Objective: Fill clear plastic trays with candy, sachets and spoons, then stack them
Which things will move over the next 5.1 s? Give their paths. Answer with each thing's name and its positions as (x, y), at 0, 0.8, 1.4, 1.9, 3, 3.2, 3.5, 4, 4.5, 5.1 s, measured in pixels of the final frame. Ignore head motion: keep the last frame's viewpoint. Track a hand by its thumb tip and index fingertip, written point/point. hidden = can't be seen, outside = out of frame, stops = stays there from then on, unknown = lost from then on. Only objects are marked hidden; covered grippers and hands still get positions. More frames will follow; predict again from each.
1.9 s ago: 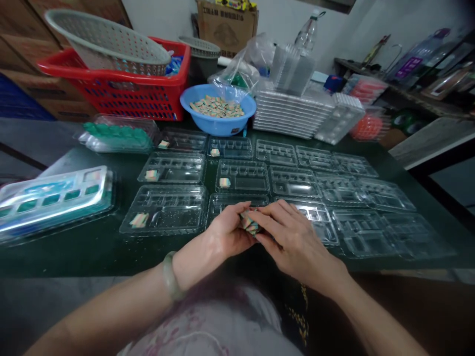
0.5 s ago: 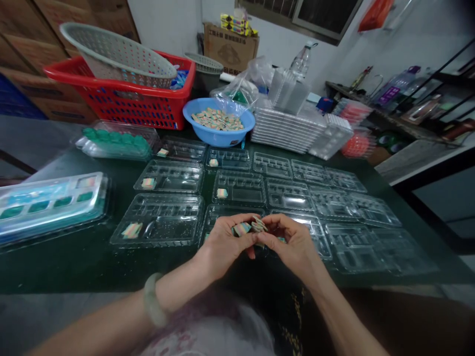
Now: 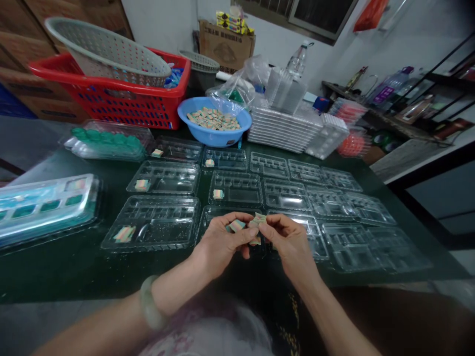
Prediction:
handful of green-and-tan sachets: (239, 227) (217, 220) (213, 220) (212, 220) (219, 226) (219, 226) (219, 225) (222, 225) (222, 231) (224, 246)
small stack of green-and-tan sachets: (258, 222) (281, 200) (272, 199) (272, 202) (273, 204) (273, 204) stops
left hand: (260, 227)/(256, 221) (234, 214)/(227, 213) (229, 215)/(221, 212) (228, 215)/(221, 214) (235, 220)/(229, 221) (235, 220)/(230, 222) (235, 219)/(230, 221) (240, 225)/(240, 221) (238, 227)/(238, 221) (224, 205)/(249, 234)
right hand: (263, 225)/(262, 224) (284, 202)/(282, 200) (277, 201)/(272, 203) (281, 202)/(273, 202) (286, 206)/(275, 206) (281, 203)/(274, 201) (276, 204)/(273, 208) (247, 218)/(245, 221) (241, 238)/(238, 232) (235, 241)/(233, 248)

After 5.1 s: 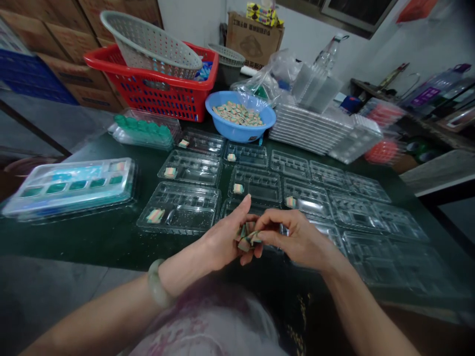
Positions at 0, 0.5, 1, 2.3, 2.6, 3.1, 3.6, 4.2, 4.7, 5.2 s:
handful of green-and-tan sachets: (246, 238) (240, 235) (237, 236) (242, 224) (241, 224) (241, 216) (241, 214) (232, 205) (228, 203) (226, 206)
small stack of green-and-tan sachets: hidden (244, 227) (261, 218) (257, 217) (259, 217) (263, 215) (260, 224) (286, 162) (275, 163) (274, 166)
left hand: (249, 198)/(270, 230) (240, 194)/(263, 210) (251, 219)/(257, 221) (250, 211)/(252, 211) (250, 209)/(250, 209) (256, 212)/(254, 219) (257, 210)/(251, 218) (245, 201)/(239, 208) (242, 199)/(234, 206) (240, 201)/(232, 210)
right hand: (259, 234)/(257, 241) (252, 230)/(249, 228) (264, 219)/(263, 218) (261, 222)/(261, 219) (266, 222)/(267, 220) (270, 218)/(271, 219) (265, 225)/(266, 223) (286, 160)/(291, 162) (276, 162)/(276, 164) (278, 163)/(276, 164)

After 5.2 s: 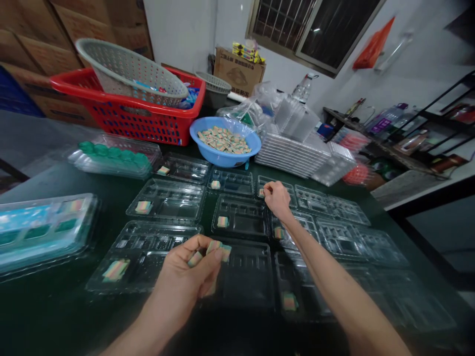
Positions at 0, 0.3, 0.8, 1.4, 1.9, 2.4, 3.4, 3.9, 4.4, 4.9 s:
handful of green-and-tan sachets: (210, 253) (212, 248) (216, 249) (214, 277) (207, 274) (214, 266) (219, 273) (220, 272) (240, 283) (252, 288)
small stack of green-and-tan sachets: hidden hidden hidden (231, 272) (244, 255) (222, 274) (232, 279) (236, 277) (369, 292) (356, 299)
left hand: (226, 248)/(217, 257) (225, 245)/(217, 253) (228, 243)/(224, 249) (236, 263)/(234, 284) (217, 238)/(232, 251) (212, 234)/(230, 241) (220, 236)/(241, 247) (226, 242)/(243, 248) (255, 271)/(264, 269) (267, 276)/(272, 275)
right hand: (266, 189)/(264, 190) (264, 191)/(262, 193) (231, 248)/(230, 251) (237, 264)/(235, 270) (250, 255)/(248, 261) (231, 273)/(229, 275) (241, 277)/(237, 280) (237, 275)/(235, 271) (368, 295)/(367, 291) (366, 303)/(357, 302)

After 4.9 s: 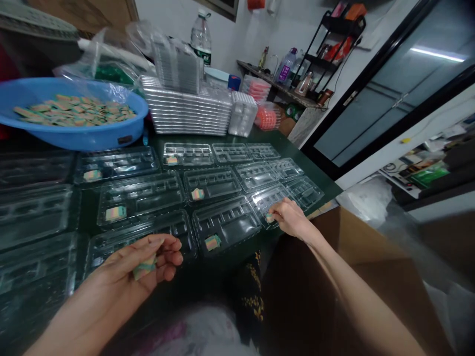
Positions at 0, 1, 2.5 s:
handful of green-and-tan sachets: (145, 266) (148, 264) (239, 181)
small stack of green-and-tan sachets: (270, 217) (245, 224) hidden
left hand: (166, 245)/(174, 241) (133, 233)/(170, 229) (138, 208)/(172, 209)
right hand: (275, 215)/(271, 217) (164, 259)/(156, 263) (239, 181)/(236, 183)

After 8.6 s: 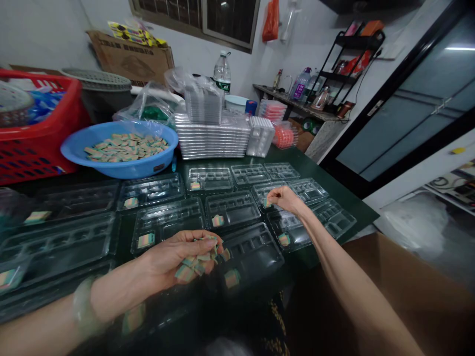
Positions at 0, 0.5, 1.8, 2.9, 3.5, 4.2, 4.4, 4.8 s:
handful of green-and-tan sachets: (196, 265) (192, 267) (175, 260) (190, 267) (182, 277) (191, 269) (191, 273) (191, 268)
small stack of green-and-tan sachets: hidden hidden hidden hidden (207, 260) (214, 251) (215, 244) (216, 240)
left hand: (217, 244)/(220, 244) (211, 245)/(214, 245) (188, 237)/(195, 237) (205, 242)/(214, 240) (207, 252)/(206, 256) (214, 243)/(218, 244) (214, 242)/(220, 243) (211, 241)/(212, 242)
right hand: (269, 199)/(268, 204) (272, 198)/(271, 200) (234, 254)/(232, 259) (219, 259)/(215, 261) (217, 263)/(215, 265) (221, 250)/(224, 248) (219, 244)/(221, 242) (221, 241)/(224, 238)

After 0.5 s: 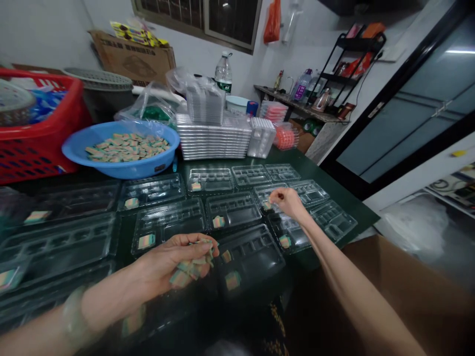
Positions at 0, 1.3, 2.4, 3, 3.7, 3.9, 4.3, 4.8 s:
handful of green-and-tan sachets: (192, 268) (176, 261) (190, 268) (183, 278) (192, 270) (192, 274) (191, 269) (191, 260)
small stack of green-and-tan sachets: hidden hidden hidden (207, 261) (215, 253) (216, 245) (216, 242) (204, 239)
left hand: (212, 246)/(215, 247) (188, 238)/(196, 238) (206, 244)/(215, 241) (208, 253)/(207, 258) (215, 244)/(219, 245) (215, 243)/(221, 245) (212, 242)/(212, 243) (206, 226)/(208, 235)
right hand: (272, 199)/(272, 201) (234, 255)/(233, 260) (220, 260)/(216, 263) (218, 264)/(216, 267) (222, 251)/(225, 249) (220, 245)/(222, 244) (222, 242)/(225, 239) (206, 241)/(209, 241)

